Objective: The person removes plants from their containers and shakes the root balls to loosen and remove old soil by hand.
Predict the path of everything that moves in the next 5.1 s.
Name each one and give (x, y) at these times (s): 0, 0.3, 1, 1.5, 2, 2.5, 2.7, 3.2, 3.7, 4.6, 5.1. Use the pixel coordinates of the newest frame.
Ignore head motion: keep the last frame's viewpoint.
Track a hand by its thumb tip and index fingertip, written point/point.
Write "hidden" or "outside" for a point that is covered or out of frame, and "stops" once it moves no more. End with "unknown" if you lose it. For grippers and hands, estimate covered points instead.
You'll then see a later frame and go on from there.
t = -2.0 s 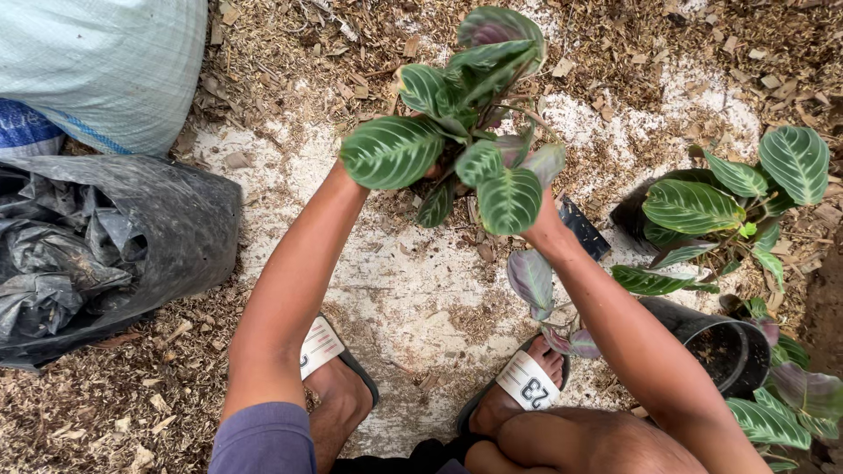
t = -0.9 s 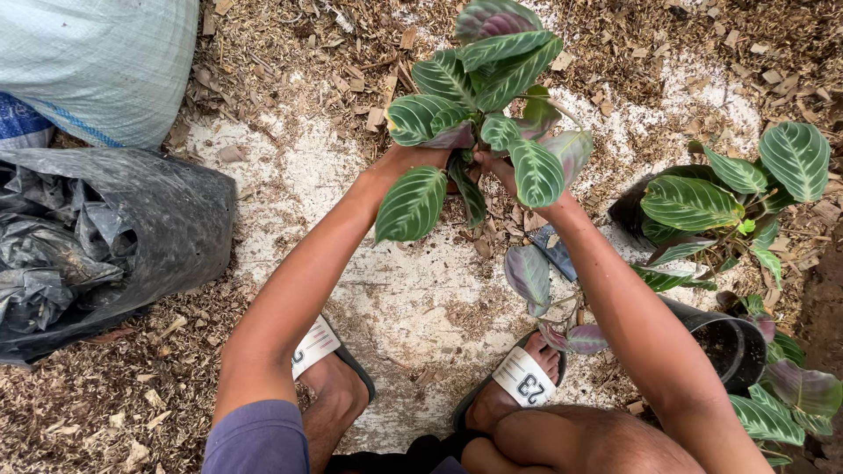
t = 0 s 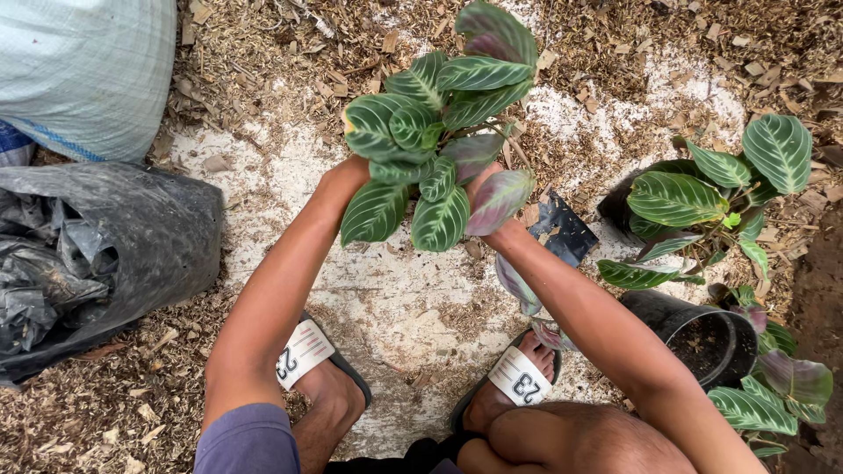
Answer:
striped-leaf plant in black grow bag: (439, 142) (438, 141) (445, 138) (443, 135) (435, 149) (449, 160) (463, 170) (463, 167) (427, 146) (409, 120) (407, 121)
left hand: (419, 171)/(428, 146) (414, 179)/(422, 155) (430, 167)/(436, 131) (436, 164)/(441, 122) (424, 148)/(423, 116) (419, 183)/(423, 130) (439, 169)/(457, 128) (442, 164)/(460, 151) (428, 137)/(426, 118) (432, 142)/(433, 122) (436, 146)/(435, 126)
right hand: (439, 183)/(450, 168) (430, 189)/(445, 169) (449, 184)/(453, 161) (449, 175)/(456, 156) (510, 158)/(524, 135) (492, 49)/(513, 8) outside outside (497, 123)/(502, 108) (429, 170)/(464, 124) (444, 183)/(452, 146)

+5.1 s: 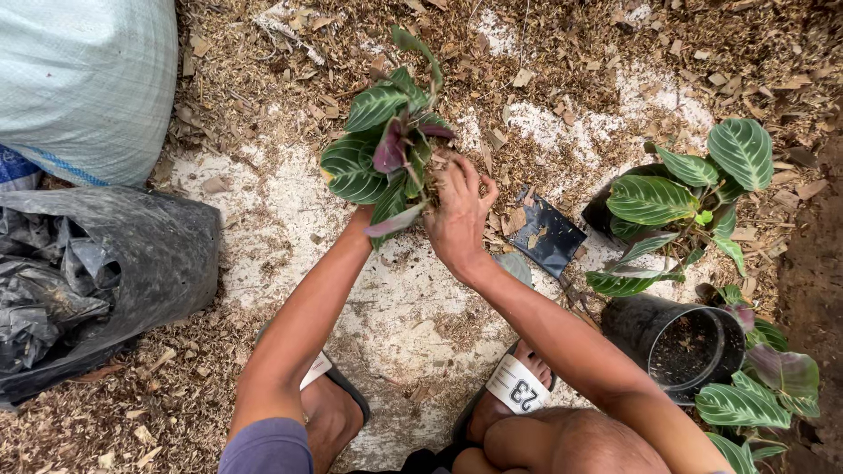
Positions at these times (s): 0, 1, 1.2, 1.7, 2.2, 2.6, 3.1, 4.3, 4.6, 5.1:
striped-leaf plant in black grow bag: (393, 151) (406, 153) (408, 160) (409, 156) (419, 153) (418, 157) (417, 152) (429, 160) (427, 156) (427, 153)
left hand: (422, 173)/(421, 155) (413, 170)/(424, 166) (409, 165)/(422, 166) (390, 162)/(414, 159) (382, 168)/(371, 157) (405, 172)/(396, 155) (397, 163)/(388, 147) (392, 192)/(386, 182) (395, 194)/(391, 181) (410, 204)/(396, 185)
right hand: (431, 208)/(436, 173) (463, 193)/(452, 176) (447, 192)/(448, 182) (458, 179)/(468, 190) (458, 179)/(459, 183) (464, 169)/(467, 151) (459, 147)/(452, 138) (463, 199)/(464, 179) (424, 210)/(429, 216) (421, 194)/(427, 190)

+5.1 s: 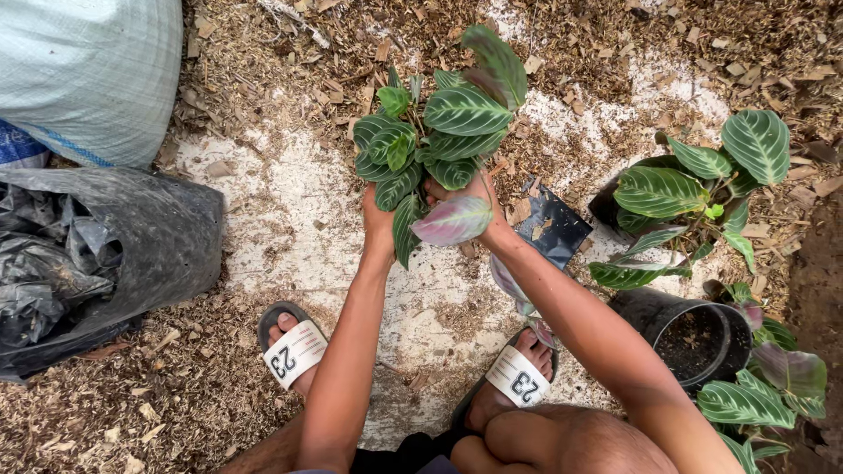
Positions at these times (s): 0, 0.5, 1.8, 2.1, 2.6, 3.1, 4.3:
striped-leaf plant in black grow bag: (437, 142) (437, 140) (443, 155) (430, 160) (442, 155) (478, 148) (495, 146)
left hand: (419, 193)/(406, 174) (402, 191)/(401, 174) (420, 203)/(404, 182) (417, 197)/(407, 182) (400, 201)/(369, 159) (447, 203)/(440, 169) (500, 193)/(494, 170)
right hand: (430, 183)/(436, 180) (435, 183)/(447, 188) (447, 194)/(461, 167) (449, 181)/(452, 164) (500, 202)/(489, 193) (463, 215)/(469, 187) (515, 192)/(512, 174)

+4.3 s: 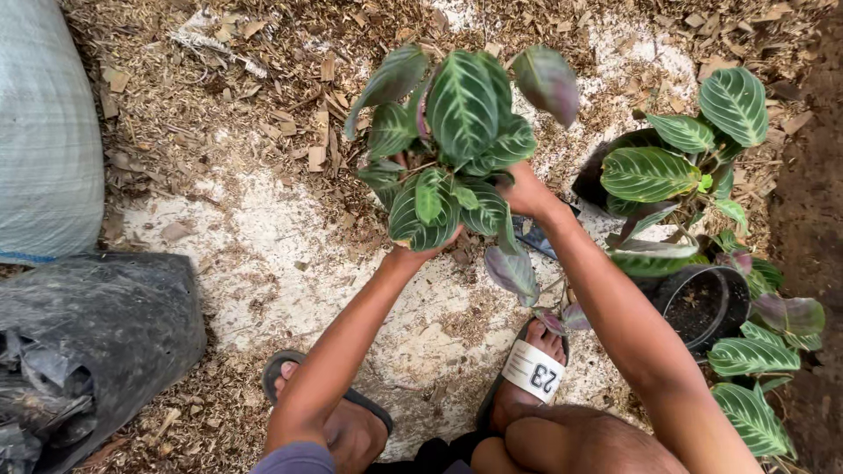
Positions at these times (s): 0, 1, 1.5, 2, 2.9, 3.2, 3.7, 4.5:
striped-leaf plant in black grow bag: (450, 151) (457, 161) (445, 152) (457, 137) (467, 150) (460, 134) (452, 126) (461, 156)
left hand: (464, 205)/(454, 181) (440, 141)/(458, 124) (400, 117)/(444, 122) (455, 167)/(464, 142) (460, 182)/(460, 156) (455, 161)/(452, 134) (449, 146)/(446, 120) (451, 159)/(454, 130)

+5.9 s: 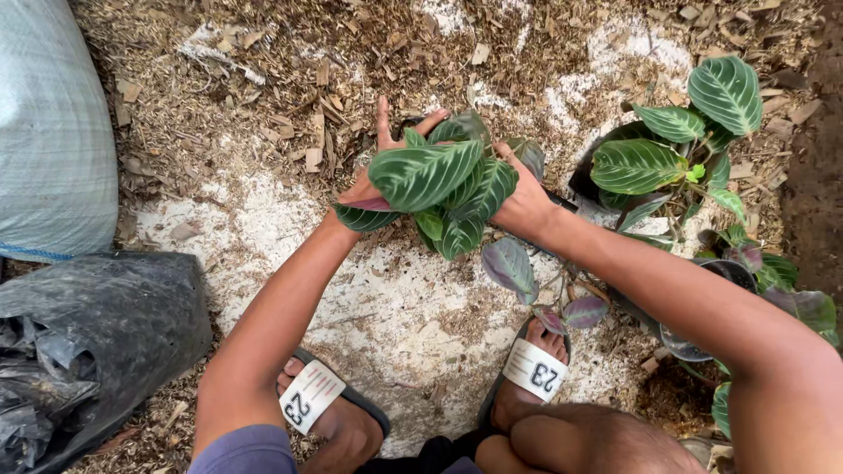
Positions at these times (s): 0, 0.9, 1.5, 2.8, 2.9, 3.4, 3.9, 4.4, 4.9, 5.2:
striped-leaf plant in black grow bag: (437, 178) (437, 183) (425, 181) (433, 187) (431, 178) (428, 180) (430, 152) (426, 132) (420, 148) (431, 157)
left hand: (445, 177)/(461, 148) (445, 211)/(454, 158) (440, 196)/(451, 161) (440, 180)/(449, 150) (436, 174)/(444, 142) (428, 172)/(430, 141) (408, 136)/(398, 114) (425, 136)/(415, 114) (425, 142)/(412, 119) (419, 141)/(408, 101)
right hand: (473, 199)/(448, 181) (421, 37)/(420, 10) (375, 107)/(359, 106) (458, 17)/outside (467, 10)/outside (400, 106)/(396, 39) (481, 111)/(479, 111) (448, 186)/(452, 165) (449, 207)/(461, 166) (463, 175)/(478, 146)

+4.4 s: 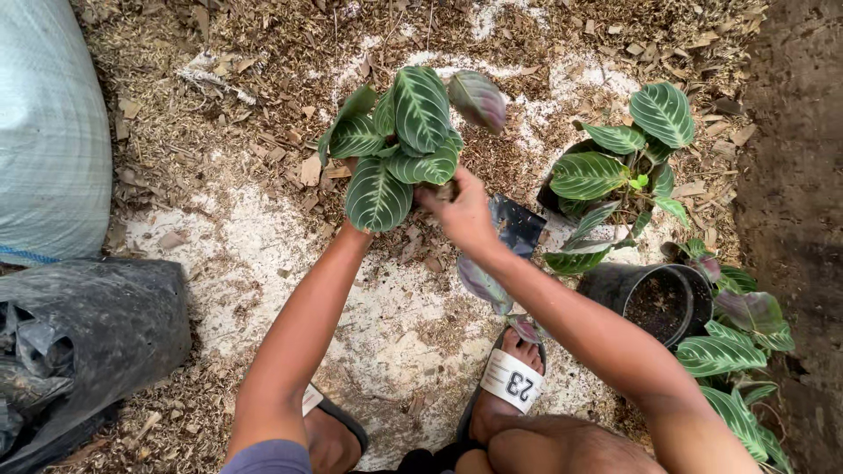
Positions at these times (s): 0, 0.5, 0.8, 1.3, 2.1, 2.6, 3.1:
striped-leaf plant in black grow bag: (402, 147) (396, 162) (406, 170) (407, 187) (395, 174) (327, 189) (196, 260)
left hand: (403, 154)/(394, 136) (402, 160)/(391, 140) (395, 154)/(385, 120) (380, 163)/(365, 137) (397, 227)/(386, 203) (347, 229)/(332, 206) (239, 272)/(199, 266)
right hand: (422, 192)/(424, 173) (423, 213)/(432, 173) (436, 185)/(449, 160) (434, 167)/(437, 162) (422, 206)/(427, 173) (353, 223)/(350, 194) (270, 251)/(245, 197)

